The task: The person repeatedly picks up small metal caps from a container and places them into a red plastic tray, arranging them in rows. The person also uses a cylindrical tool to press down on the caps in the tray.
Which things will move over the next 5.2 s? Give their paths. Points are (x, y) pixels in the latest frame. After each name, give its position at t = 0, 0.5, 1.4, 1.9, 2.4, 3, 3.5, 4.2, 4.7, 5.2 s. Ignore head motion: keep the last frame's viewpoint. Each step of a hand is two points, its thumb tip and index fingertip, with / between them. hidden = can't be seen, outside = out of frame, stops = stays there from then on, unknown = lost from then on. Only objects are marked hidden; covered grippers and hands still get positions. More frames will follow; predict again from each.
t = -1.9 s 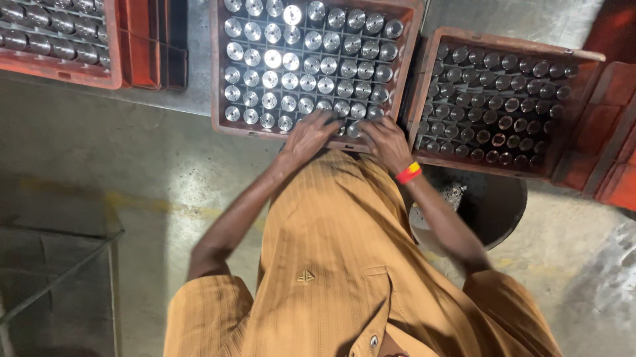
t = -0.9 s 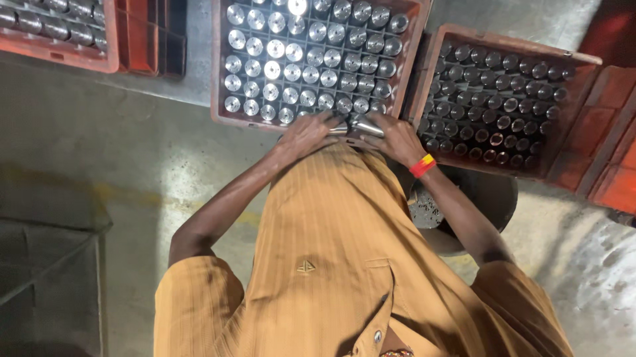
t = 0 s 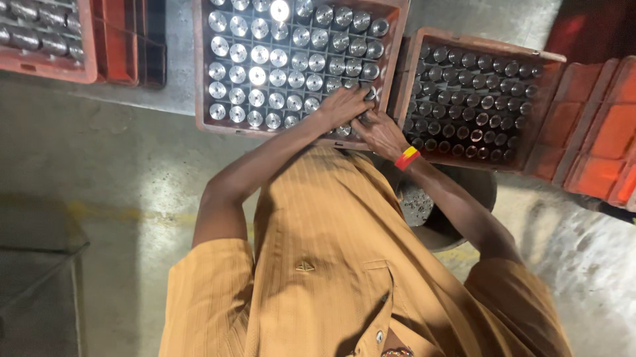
steel cylinder: (368, 92) (368, 105) hidden hidden hidden hidden hidden hidden hidden hidden
steel cylinder: (365, 116) (383, 141) hidden hidden hidden hidden hidden hidden hidden hidden
steel cylinder: hidden hidden (368, 95) (393, 103) (362, 105) hidden hidden hidden hidden hidden
steel cylinder: hidden hidden hidden hidden hidden (381, 30) (380, 14) hidden hidden hidden
steel cylinder: hidden hidden hidden hidden hidden (380, 54) (406, 60) (369, 89) hidden hidden
left hand: (357, 106)/(371, 100) (367, 98)/(365, 88) (364, 74)/(359, 61) (369, 50)/(367, 48) (362, 68)/(371, 59) (394, 23)/(382, 9) outside (320, 47)/(326, 38) (214, 75)/(205, 64) (240, 38)/(229, 49)
right hand: (364, 133)/(358, 124) (375, 135)/(375, 122) (365, 104)/(374, 87) (400, 92)/(398, 88) (363, 114)/(369, 97) (370, 58)/(386, 28) (400, 54)/(407, 43) (368, 85)/(376, 68) (370, 55)/(397, 27) outside

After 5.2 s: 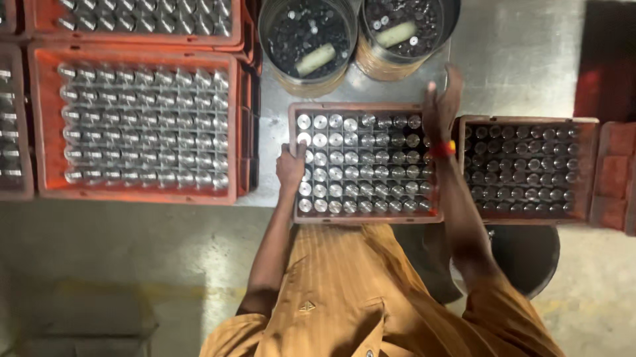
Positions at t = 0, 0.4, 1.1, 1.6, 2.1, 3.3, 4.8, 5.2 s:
cream cylindrical pressing tool: (396, 35) (396, 35) (387, 28) (382, 25) hidden (388, 33) stops
handful of small dark metal caps: hidden hidden hidden hidden hidden (396, 14) (329, 175) (288, 195)
left hand: (305, 140)/(294, 147) (309, 144)/(303, 152) (297, 140)/(287, 150) (298, 138)/(286, 147) (302, 145)/(292, 154) (308, 148)/(292, 144) (318, 163)/(329, 161) (274, 186)/(287, 183)
right hand: (432, 80)/(444, 62) (394, 50)/(395, 49) (369, 42)/(374, 33) (379, 36)/(376, 25) (361, 4)/outside (371, 9)/(379, 6) (330, 165)/(333, 160) (323, 199)/(321, 193)

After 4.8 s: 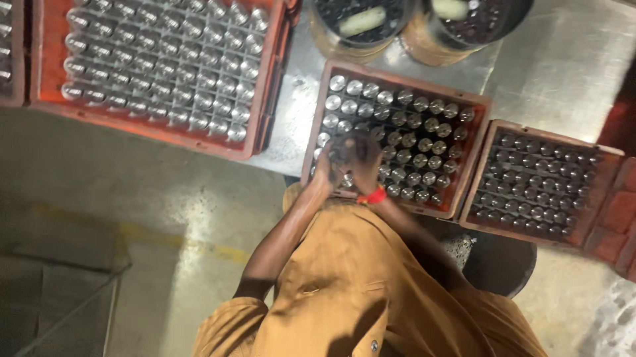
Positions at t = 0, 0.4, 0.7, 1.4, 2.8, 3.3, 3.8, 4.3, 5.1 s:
handful of small dark metal caps: (343, 152) (295, 163) (299, 168) (299, 161) (319, 154) (323, 159) (313, 161) (303, 158) (311, 143)
left hand: (333, 137)/(345, 137) (283, 151)/(297, 150) (291, 154)/(300, 151) (293, 146)/(303, 148) (317, 135)/(323, 135) (323, 139)/(328, 146) (310, 143)/(320, 153) (300, 142)/(309, 148) (307, 130)/(318, 124)
right hand: (348, 141)/(352, 136) (329, 174)/(328, 168) (323, 166)/(318, 164) (335, 157)/(331, 150) (333, 137)/(331, 126) (326, 149)/(328, 145) (337, 133)/(340, 125) (322, 126)/(328, 125) (330, 106)/(331, 104)

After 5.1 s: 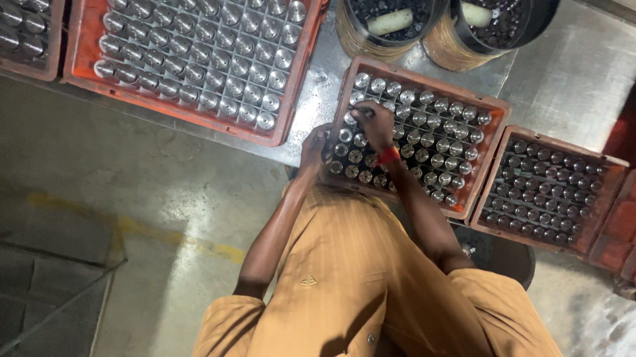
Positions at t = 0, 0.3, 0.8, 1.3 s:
left hand: (324, 128)/(334, 123) (337, 126)/(341, 120) (325, 121)/(335, 122) (325, 120)/(330, 119)
right hand: (348, 106)/(348, 104) (348, 118)/(345, 113) (354, 88)/(354, 85) (361, 72)/(364, 68)

